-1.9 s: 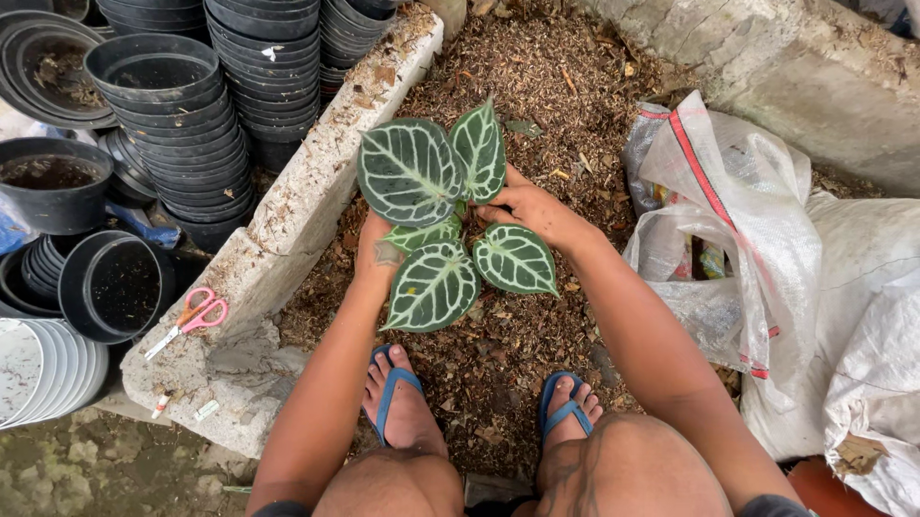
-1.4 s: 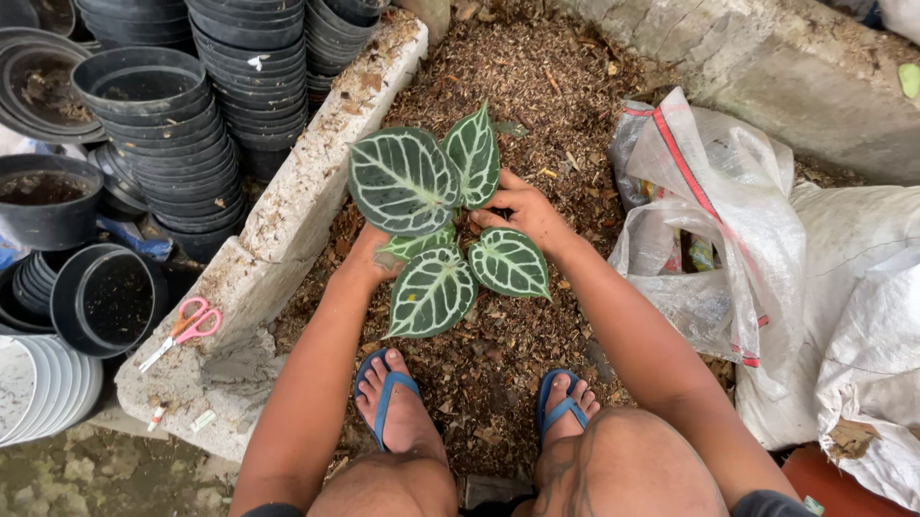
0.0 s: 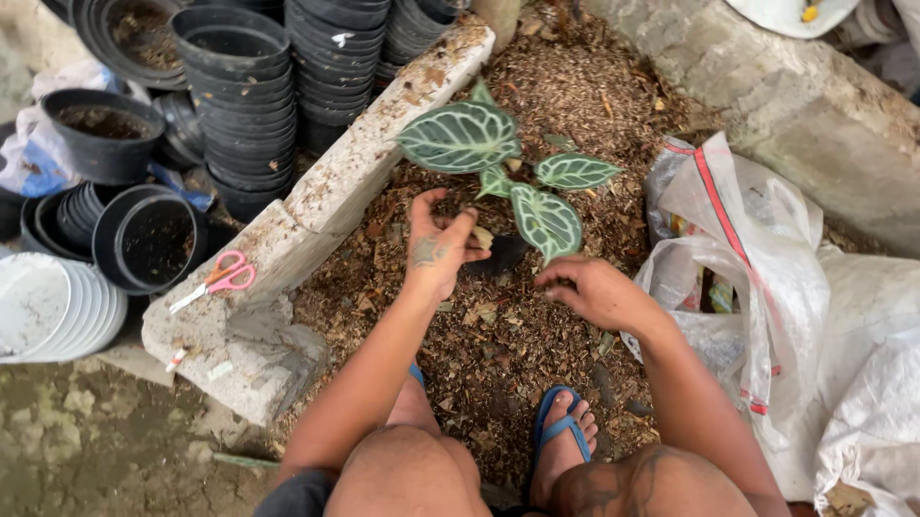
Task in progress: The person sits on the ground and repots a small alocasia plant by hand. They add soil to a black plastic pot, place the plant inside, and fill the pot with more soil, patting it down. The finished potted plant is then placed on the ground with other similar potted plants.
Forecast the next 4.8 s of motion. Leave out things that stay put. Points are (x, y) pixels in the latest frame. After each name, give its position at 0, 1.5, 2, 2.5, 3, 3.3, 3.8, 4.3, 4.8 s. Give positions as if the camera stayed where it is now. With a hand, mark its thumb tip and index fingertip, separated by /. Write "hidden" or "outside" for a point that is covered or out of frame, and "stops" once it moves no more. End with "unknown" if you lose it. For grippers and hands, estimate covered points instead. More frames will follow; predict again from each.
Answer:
alocasia plant in black plastic pot: (496, 204) (482, 196) (480, 211) (480, 222) (477, 218) (482, 217) (481, 219) (483, 220) (473, 221)
left hand: (472, 212)/(447, 192) (492, 252)/(485, 202) (475, 245)/(433, 212) (459, 250)/(444, 216) (433, 222)/(436, 186) (453, 221)/(458, 184) (477, 237)/(468, 191) (474, 233)/(475, 203) (472, 301)/(458, 270)
right hand: (558, 294)/(550, 281) (521, 234)/(508, 211) (515, 279)/(500, 262) (511, 290)/(490, 270) (552, 217)/(560, 183) (519, 230)/(515, 211) (522, 203)/(518, 184) (523, 217)/(508, 197) (508, 263)/(529, 229)

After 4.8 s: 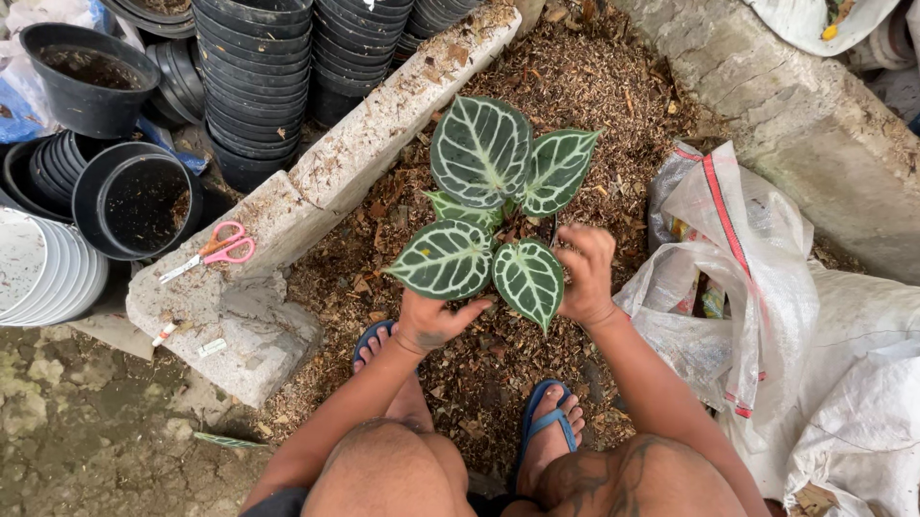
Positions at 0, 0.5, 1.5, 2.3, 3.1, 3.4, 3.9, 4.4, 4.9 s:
alocasia plant in black plastic pot: (492, 223) (492, 225) (512, 204) (480, 210) (516, 207) (536, 248) (521, 214) (504, 200) (506, 203)
left hand: (483, 304)/(473, 272) (486, 290)/(483, 273) (471, 222)/(465, 207) (451, 227)/(446, 220) (485, 273)/(474, 239) (492, 320)/(495, 242) (509, 238)/(513, 245) (464, 199)/(490, 202) (460, 207)/(469, 185)
right hand: (523, 268)/(548, 235) (515, 289)/(531, 260) (753, 263)/(760, 254) (746, 196)/(762, 185) (738, 312)/(752, 294) (764, 445)/(758, 409) (667, 393)/(638, 346) (580, 278)/(570, 227) (570, 265)/(552, 214)

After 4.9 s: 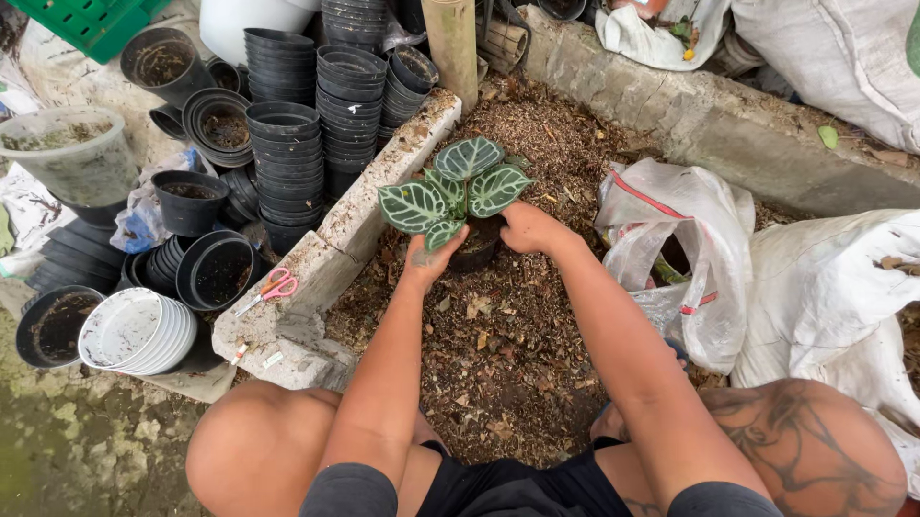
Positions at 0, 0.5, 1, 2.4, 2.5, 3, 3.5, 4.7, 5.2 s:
left hand: (434, 225)/(439, 213) (461, 230)/(460, 218) (453, 224)/(452, 210) (424, 226)/(439, 223) (423, 227)/(439, 228) (428, 225)/(444, 226) (429, 225)/(446, 227) (424, 222)/(437, 221) (427, 219)/(440, 216)
right hand: (507, 233)/(486, 205) (497, 241)/(487, 213) (495, 241)/(482, 224) (491, 260)/(482, 241) (490, 263)/(479, 245) (495, 252)/(474, 229) (498, 247)/(477, 225) (503, 247)/(490, 232) (507, 221)/(508, 213)

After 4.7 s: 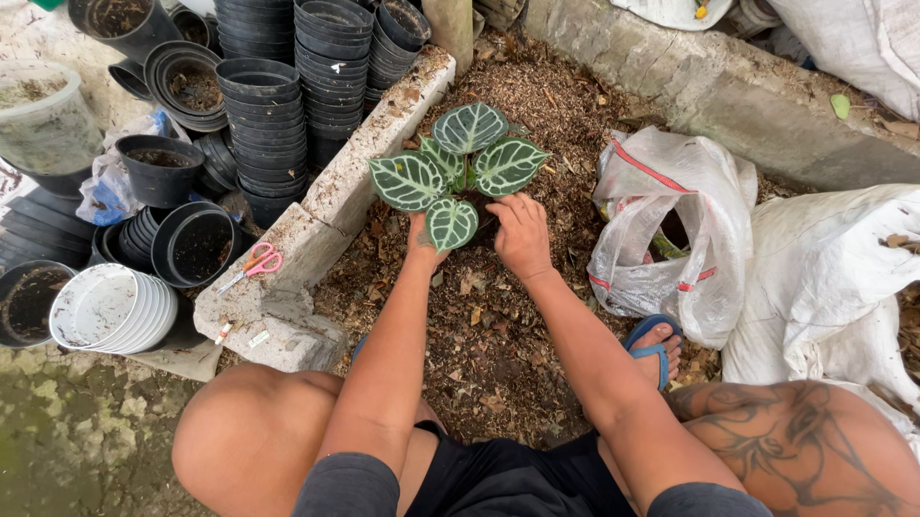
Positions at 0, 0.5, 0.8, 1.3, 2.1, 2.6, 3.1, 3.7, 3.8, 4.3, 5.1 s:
left hand: (422, 197)/(435, 196) (425, 194)/(438, 191) (424, 198)/(448, 200) (431, 198)/(456, 199) (439, 219)/(437, 202) (412, 206)/(412, 203) (444, 202)/(445, 195) (422, 213)/(418, 200) (430, 220)/(425, 200) (429, 216)/(434, 206) (457, 202)/(453, 205)
right hand: (506, 224)/(493, 209) (510, 197)/(510, 188) (488, 202)/(501, 196) (501, 195)/(503, 189) (649, 218)/(655, 214) (660, 242)/(672, 235) (657, 240)/(663, 233) (671, 228)/(671, 220) (667, 231)/(669, 221) (646, 216)/(655, 206) (641, 240)/(649, 232)

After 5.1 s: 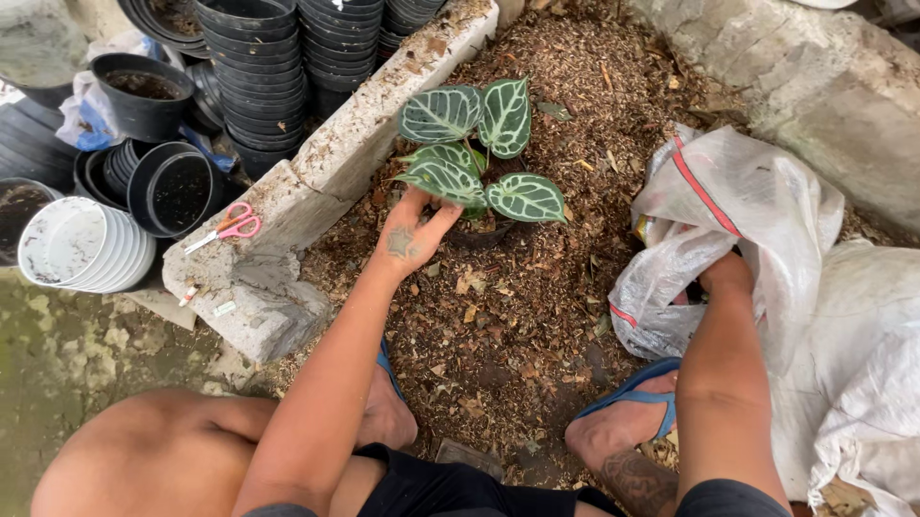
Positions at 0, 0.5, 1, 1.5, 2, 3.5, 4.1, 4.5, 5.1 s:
alocasia plant in black plastic pot: (474, 169) (474, 163) (470, 178) (478, 181) (465, 192) (469, 199) (459, 195) (460, 208) (459, 200)
left hand: (451, 201)/(450, 199) (460, 201)/(450, 193) (412, 173)/(430, 165) (435, 173)/(450, 164) (462, 219)/(458, 205) (434, 211)/(438, 196) (431, 207)/(446, 203) (425, 221)/(440, 227) (423, 231)/(427, 215)
right hand: (685, 256)/(699, 248) (690, 265)/(702, 256) (725, 277)/(742, 258) (637, 326)/(639, 304) (478, 312)/(469, 280) (498, 281)/(481, 243) (495, 270)/(482, 251) (535, 230)/(551, 194) (495, 203)/(500, 187)

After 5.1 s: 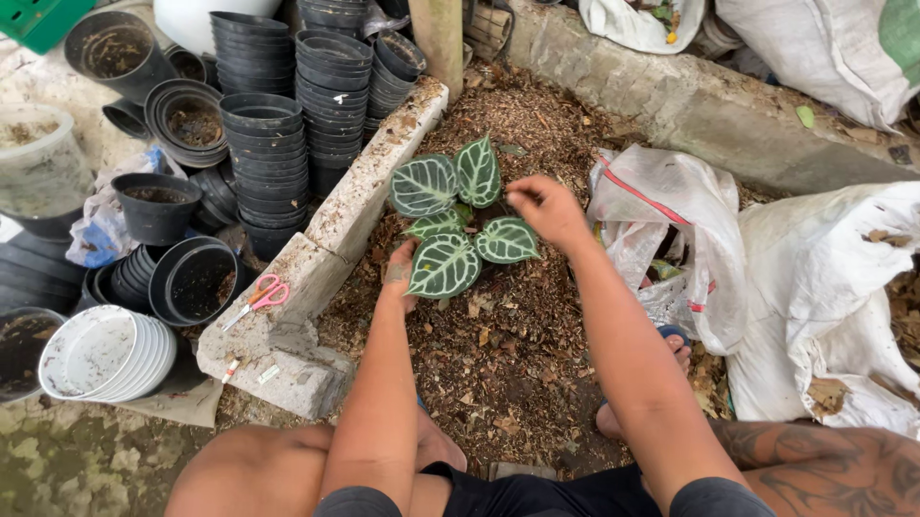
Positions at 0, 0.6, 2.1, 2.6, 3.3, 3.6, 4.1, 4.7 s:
right hand: (500, 203)/(499, 194) (475, 233)/(476, 226) (636, 242)/(645, 235) (631, 225)/(641, 217) (633, 214)/(644, 206) (634, 211)/(645, 204) (634, 212)/(645, 205) (635, 240)/(644, 233)

